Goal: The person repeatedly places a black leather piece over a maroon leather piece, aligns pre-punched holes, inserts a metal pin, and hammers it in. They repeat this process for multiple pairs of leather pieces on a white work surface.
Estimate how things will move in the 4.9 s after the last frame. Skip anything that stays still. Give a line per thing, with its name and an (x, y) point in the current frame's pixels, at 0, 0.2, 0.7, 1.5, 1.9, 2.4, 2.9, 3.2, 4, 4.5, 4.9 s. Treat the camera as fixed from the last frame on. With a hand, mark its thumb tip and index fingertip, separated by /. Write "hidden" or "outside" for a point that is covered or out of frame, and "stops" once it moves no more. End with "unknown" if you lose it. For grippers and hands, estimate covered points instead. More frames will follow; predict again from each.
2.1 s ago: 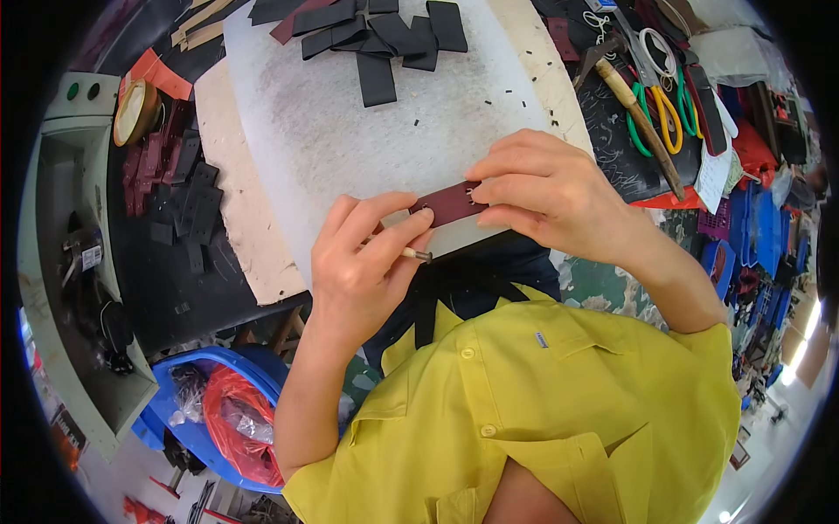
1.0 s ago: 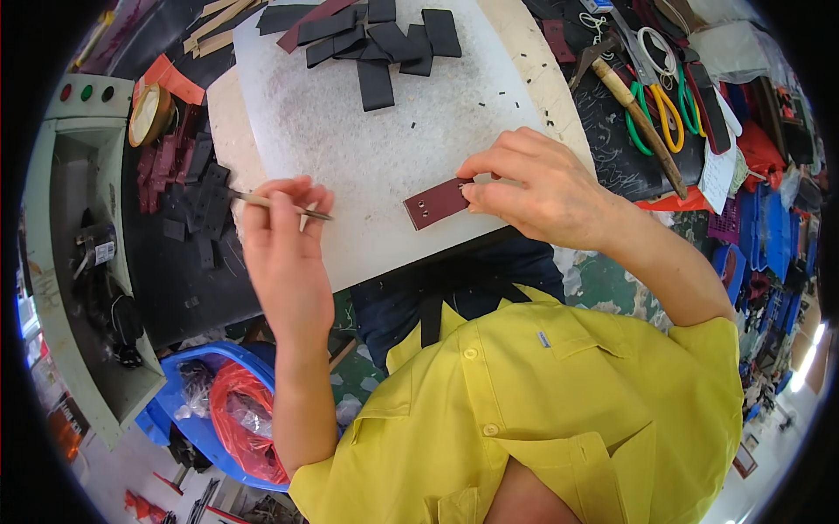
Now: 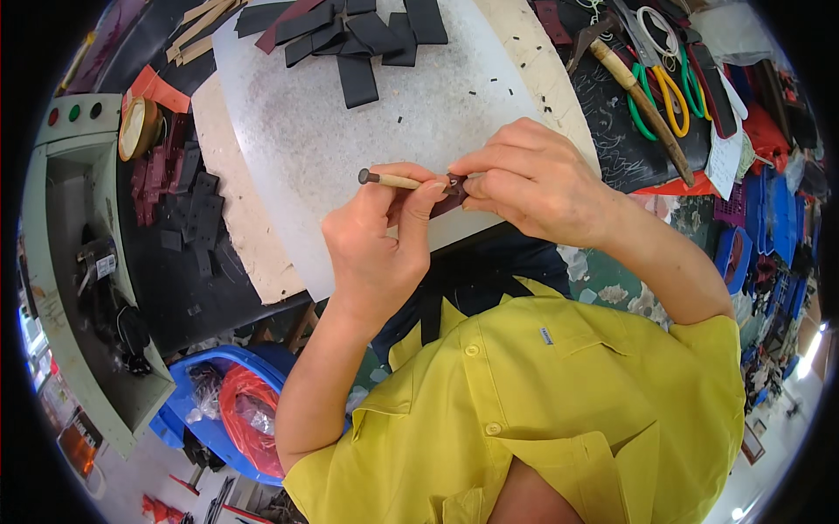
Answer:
metal punch with tape-wrapped shaft: (404, 182) (407, 178) (433, 186) (455, 169) (395, 168) (426, 167) (480, 147) (460, 149) (353, 206) (390, 232) (396, 235)
hammer with wooden handle: (634, 92) (634, 92) (638, 81) (586, 162) (568, 186) (567, 187) (746, 86) (582, 164) (553, 189) stops
left hand: (426, 183)/(421, 185) (439, 180)/(421, 186) (449, 184)/(430, 204) (456, 180)/(444, 184) (417, 167)/(418, 170) (446, 168)/(432, 179) (475, 164)/(453, 180) (460, 165)/(447, 175) (381, 200)/(369, 204) (406, 227)/(406, 206) (403, 229)/(402, 214)
right hand: (479, 202)/(482, 191) (481, 202)/(480, 187) (618, 69)/(636, 68) (576, 185)/(611, 170) (567, 205)/(587, 182) (566, 207)/(587, 186) (679, 146)/(706, 132) (584, 181)/(608, 169) (568, 198)/(580, 179) stops

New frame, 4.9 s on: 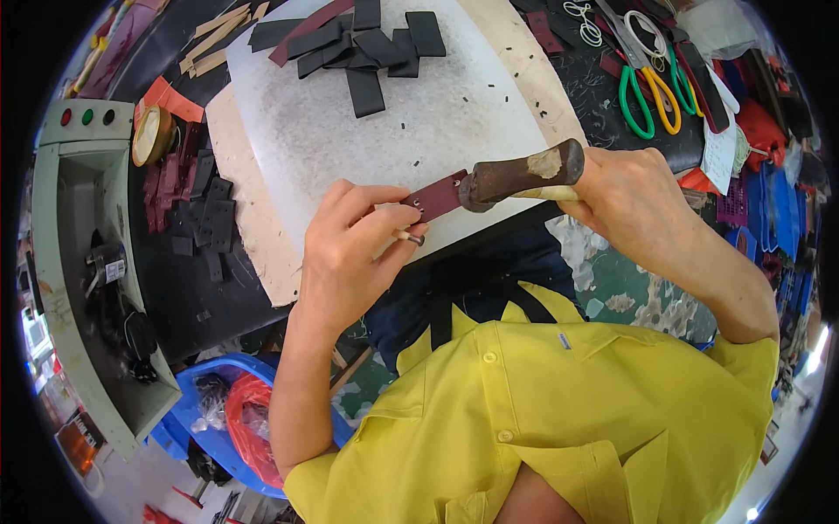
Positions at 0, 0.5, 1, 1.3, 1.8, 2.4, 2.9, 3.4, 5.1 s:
metal punch with tape-wrapped shaft: (404, 236) (401, 239) (307, 237) (368, 196) (370, 198) (400, 205) (380, 200) (360, 195) (312, 208)
hammer with wooden handle: (551, 187) (534, 196) (515, 193) (512, 193) (516, 192) (510, 180) (543, 114) (515, 174) (623, 95)
left hand: (411, 231)/(409, 215) (409, 229)/(412, 217) (317, 223)/(319, 218) (392, 200)/(384, 203) (396, 202)/(385, 209) (415, 203)/(402, 211) (430, 198)/(416, 212) (386, 193)/(382, 199) (356, 205)/(370, 191)
right hand: (567, 195)/(575, 177) (550, 202)/(562, 186) (543, 192)/(550, 186) (544, 190)/(547, 182) (547, 204)/(545, 179) (539, 188)/(546, 177) (550, 145)/(572, 126) (535, 189)/(544, 173) (463, 208)/(451, 188)

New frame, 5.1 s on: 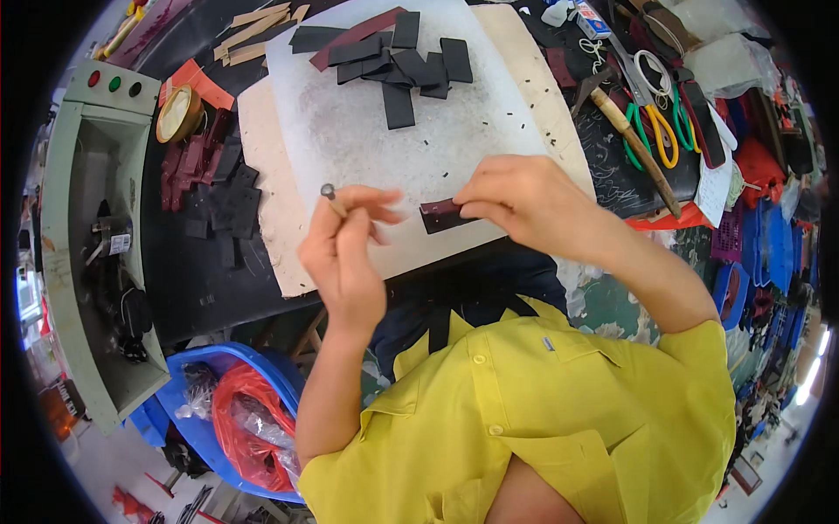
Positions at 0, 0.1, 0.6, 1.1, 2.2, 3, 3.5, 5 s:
metal punch with tape-wrapped shaft: (338, 206) (392, 213) (347, 132) (315, 74) (406, 263) (419, 266) stops
maroon leather piece with holes: (444, 211) (453, 165) (492, 137) (492, 137) (492, 137) (492, 137) (491, 137) (449, 210)
black folded leather piece: (446, 224) (446, 224) (229, 190) hidden hidden hidden hidden hidden
black folded leather piece: (406, 30) (406, 30) (406, 30) (414, 36) (454, 213) (454, 212) (456, 212) hidden
left hand: (380, 207)/(392, 197) (407, 218)/(405, 191) (252, 165)/(240, 153) (327, 71)/(327, 53) (435, 240)/(407, 197) (428, 242)/(430, 227) stops
right hand: (473, 221)/(464, 202) (487, 169)/(481, 157) (465, 52)/(457, 41) (431, 26)/(418, 19) (475, 199)/(480, 199) (489, 222)/(490, 210) (511, 150)/(511, 133) (474, 198)/(484, 181)

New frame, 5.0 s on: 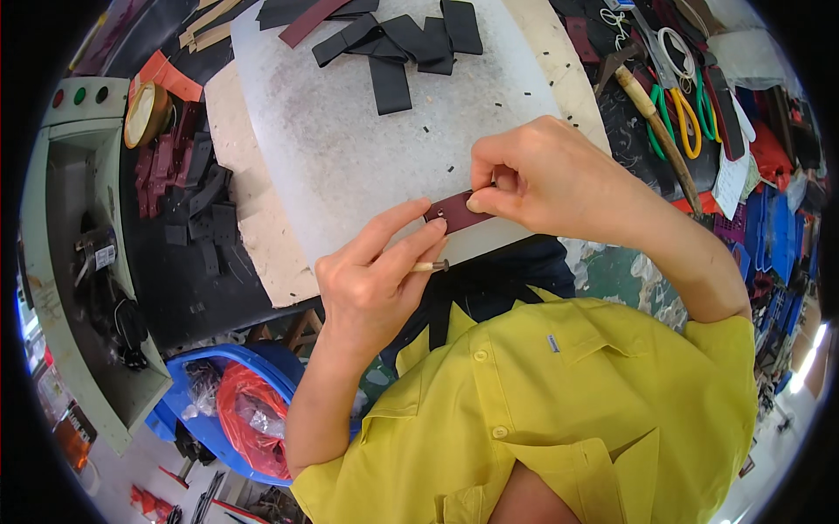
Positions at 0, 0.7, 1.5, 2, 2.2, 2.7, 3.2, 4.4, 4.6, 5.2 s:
metal punch with tape-wrapped shaft: (421, 266) (421, 265) (366, 200) (427, 188) (439, 189) (471, 206) hidden (460, 176) (478, 167) (468, 173)
hammer with wooden handle: (649, 111) (649, 111) (649, 111) (649, 111) (649, 111) (652, 94) (708, 159) (583, 188) (747, 105) (569, 188)
maroon leather piece with holes: (456, 211) (462, 211) (464, 215) (483, 214) (492, 211) (464, 231) stops
left hand: (431, 243)/(437, 227) (428, 244)/(435, 226) (392, 197)/(390, 181) (451, 192)/(451, 190) (467, 195)/(455, 201) (489, 200)/(470, 217) (494, 193)/(479, 206) (485, 182)/(465, 197) (488, 182)/(470, 196) (477, 183)/(468, 188)
right hand: (485, 194)/(496, 173) (505, 220)/(506, 210) (511, 216)/(508, 213) (499, 220)/(506, 205) (508, 215)/(512, 199) (645, 96)/(658, 91) (674, 203)/(699, 182) (589, 214)/(619, 198) (709, 169)/(713, 154) (584, 208)/(614, 194)

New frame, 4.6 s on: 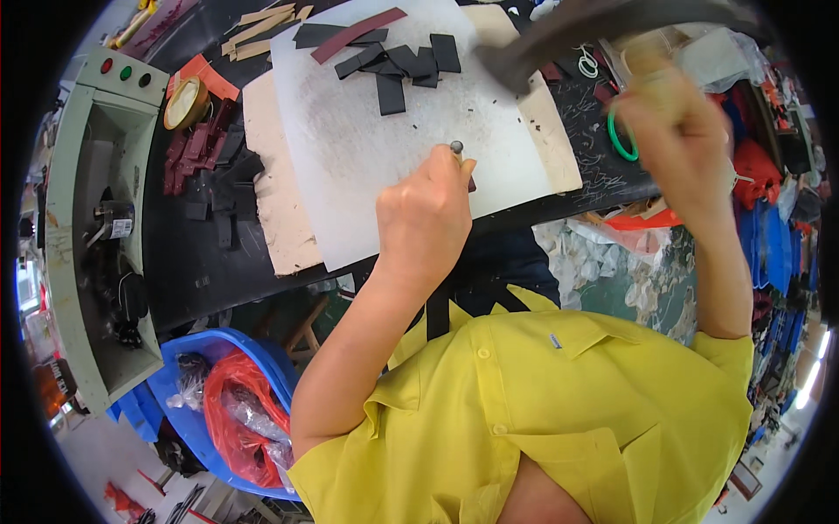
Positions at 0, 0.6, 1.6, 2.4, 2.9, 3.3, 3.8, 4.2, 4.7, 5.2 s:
metal punch with tape-wrapped shaft: (458, 152) (450, 157) (383, 182) (425, 175) (404, 187) (381, 169) (408, 165) (430, 161) (346, 163) (399, 203)
hammer with wooden handle: (636, 52) (534, 170) (535, 184) (714, 87) (505, 174) (509, 182) (542, 86) (593, 63) (609, 105) (609, 105)
maroon leather piece with holes: (471, 185) (471, 185) (471, 185) (471, 185) (471, 185) (471, 185) (471, 185) (471, 185) (439, 193) (497, 109)
left hand: (466, 165)/(451, 174) (457, 165)/(450, 169) (406, 183)/(400, 187) (432, 181)/(421, 187) (417, 182)/(411, 191) (402, 168)/(397, 173) (422, 173)/(411, 181) (435, 180)/(420, 188) (366, 171)/(375, 167) (418, 209)/(401, 175)
right hand: (618, 108)/(629, 104) (549, 188)/(571, 172) (554, 199)/(568, 176) (624, 80)/(629, 96) (531, 194)/(546, 171) (534, 202)/(547, 179) (549, 114)/(581, 117) (594, 84)/(612, 78) (461, 195)/(456, 181) (512, 118)/(513, 106)

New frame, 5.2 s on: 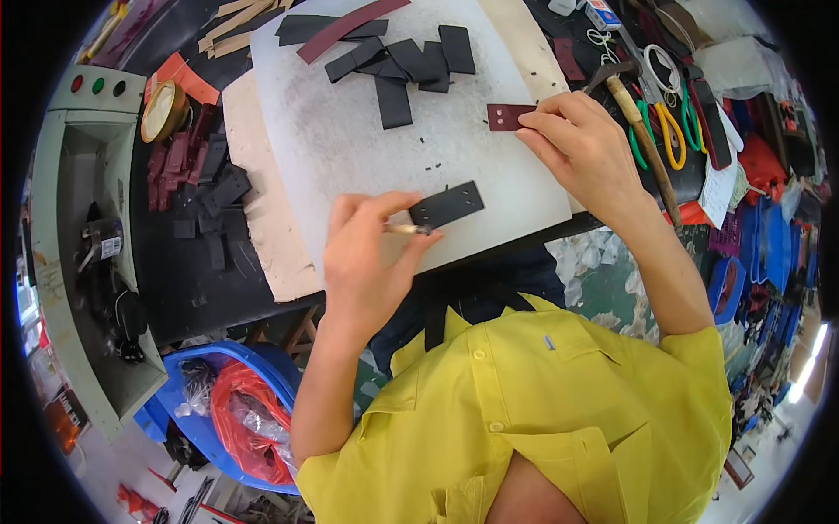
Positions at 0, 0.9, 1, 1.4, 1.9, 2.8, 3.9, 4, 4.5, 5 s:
metal punch with tape-wrapped shaft: (404, 228) (304, 93) (284, 111) (297, 176) (423, 241) (428, 255) (435, 256) stops
maroon leather piece with holes: (514, 118) (521, 117) (521, 117) (521, 117) (521, 117) (521, 117) (510, 126) (488, 171) (463, 214) (463, 214)
black folded leather piece: (456, 50) (457, 124) (418, 213) (405, 373) (462, 217) (465, 213) (465, 213) (463, 213) hidden hidden
black folded leather piece: (354, 59) (338, 63) (322, 73) (346, 139) hidden hidden hidden hidden hidden hidden
left hand: (424, 232)/(406, 199) (327, 97)/(312, 79) (314, 109)/(296, 92) (339, 178)/(312, 151) (433, 244)/(423, 188) (430, 241)/(441, 223) stops
right hand: (531, 128)/(533, 116) (501, 142)/(489, 122) (471, 247)/(451, 243) (443, 324)/(425, 324) (480, 206)/(483, 201) (497, 232)/(485, 183) (534, 132)/(531, 122) (520, 160)/(514, 154) (487, 207)/(490, 201) (485, 210)/(492, 199)

